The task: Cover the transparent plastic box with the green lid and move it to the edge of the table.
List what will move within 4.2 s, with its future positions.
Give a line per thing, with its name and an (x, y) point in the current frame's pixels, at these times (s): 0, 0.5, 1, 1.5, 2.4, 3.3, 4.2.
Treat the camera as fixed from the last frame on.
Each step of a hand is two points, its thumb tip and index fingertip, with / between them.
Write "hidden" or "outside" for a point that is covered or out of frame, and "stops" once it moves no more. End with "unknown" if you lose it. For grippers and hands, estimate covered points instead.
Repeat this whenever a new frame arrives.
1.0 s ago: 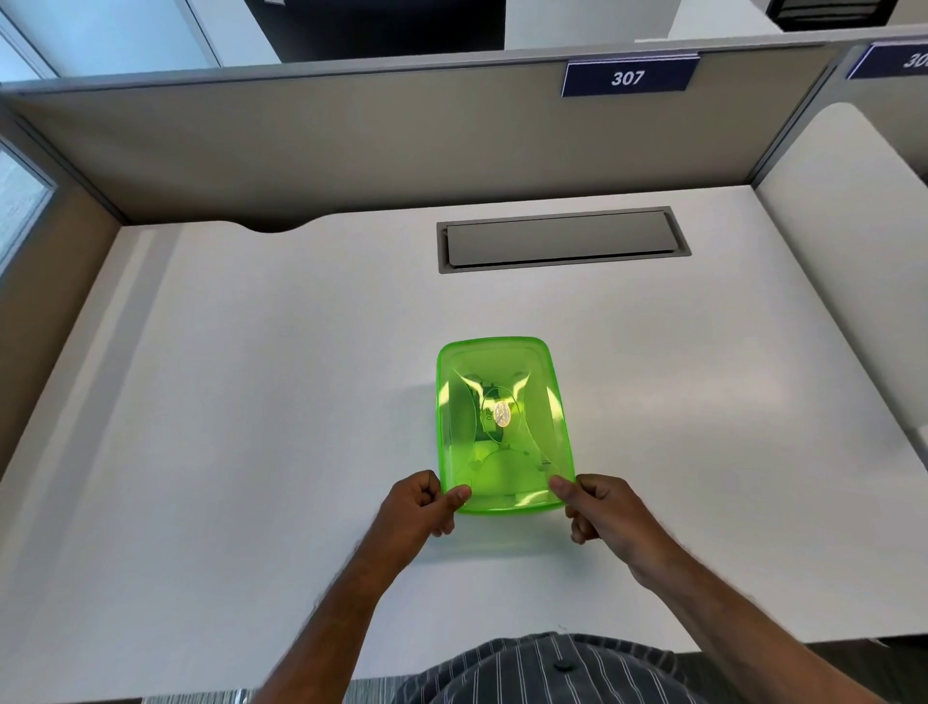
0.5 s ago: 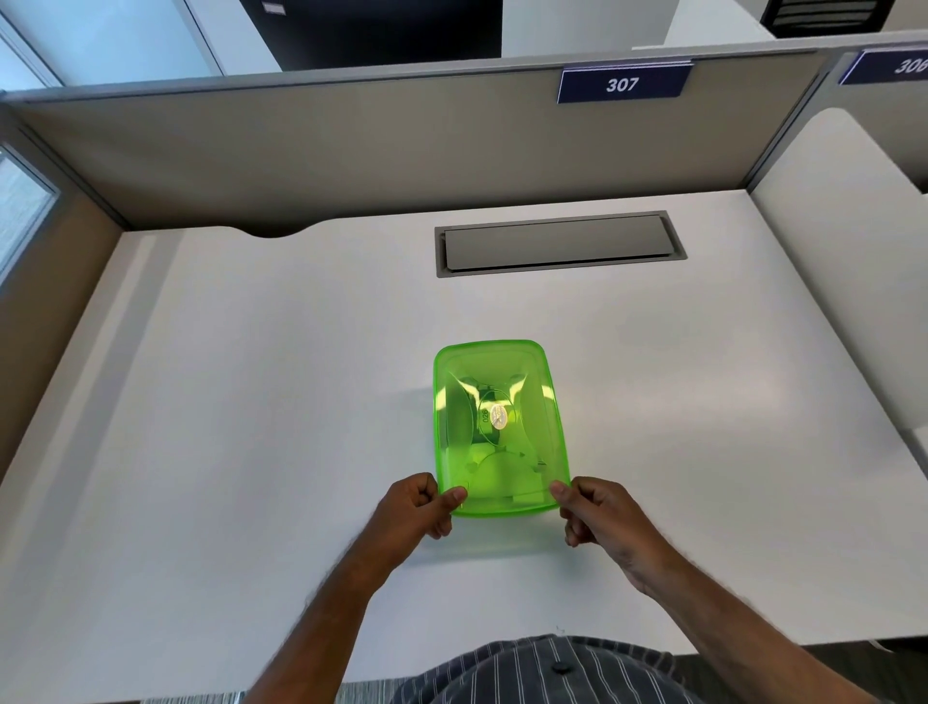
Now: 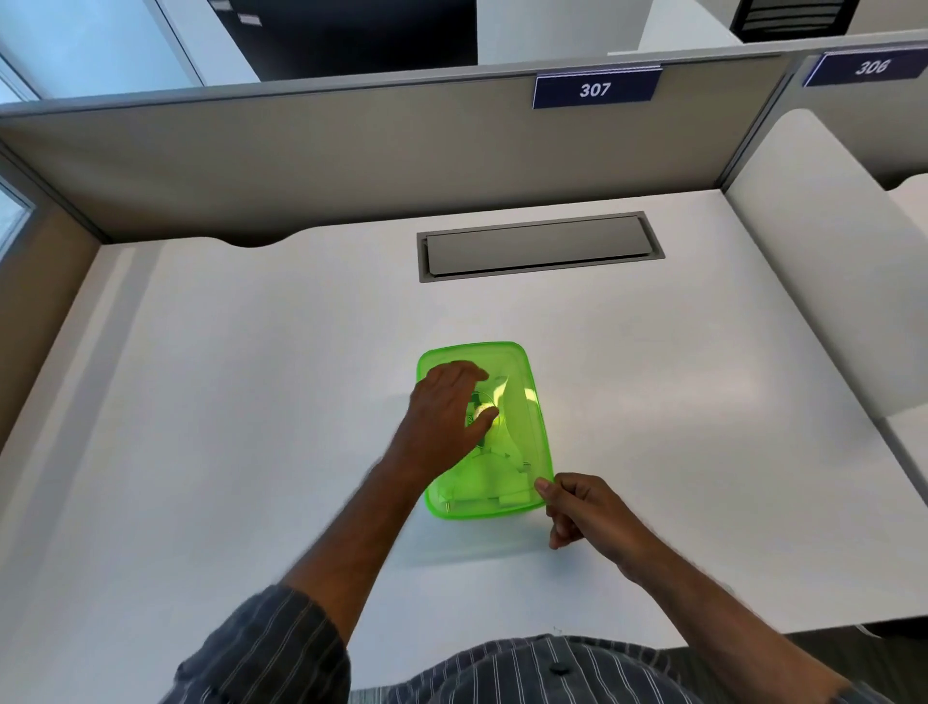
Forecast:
transparent plastic box with green lid: (486, 431) (489, 424) (498, 449) (522, 462) (509, 383) (486, 283) (486, 280)
left hand: (494, 407)/(481, 376) (503, 372)/(480, 336) (435, 413)/(424, 387) (436, 472)/(426, 431) (435, 376)/(438, 371) (422, 276)/(424, 285) (420, 303)/(405, 295)
right hand: (540, 482)/(554, 513) (563, 450)/(577, 480) (577, 409)/(588, 445) (584, 398)/(608, 428) (574, 347)/(570, 358) (541, 251)/(536, 266) (565, 273)/(567, 288)

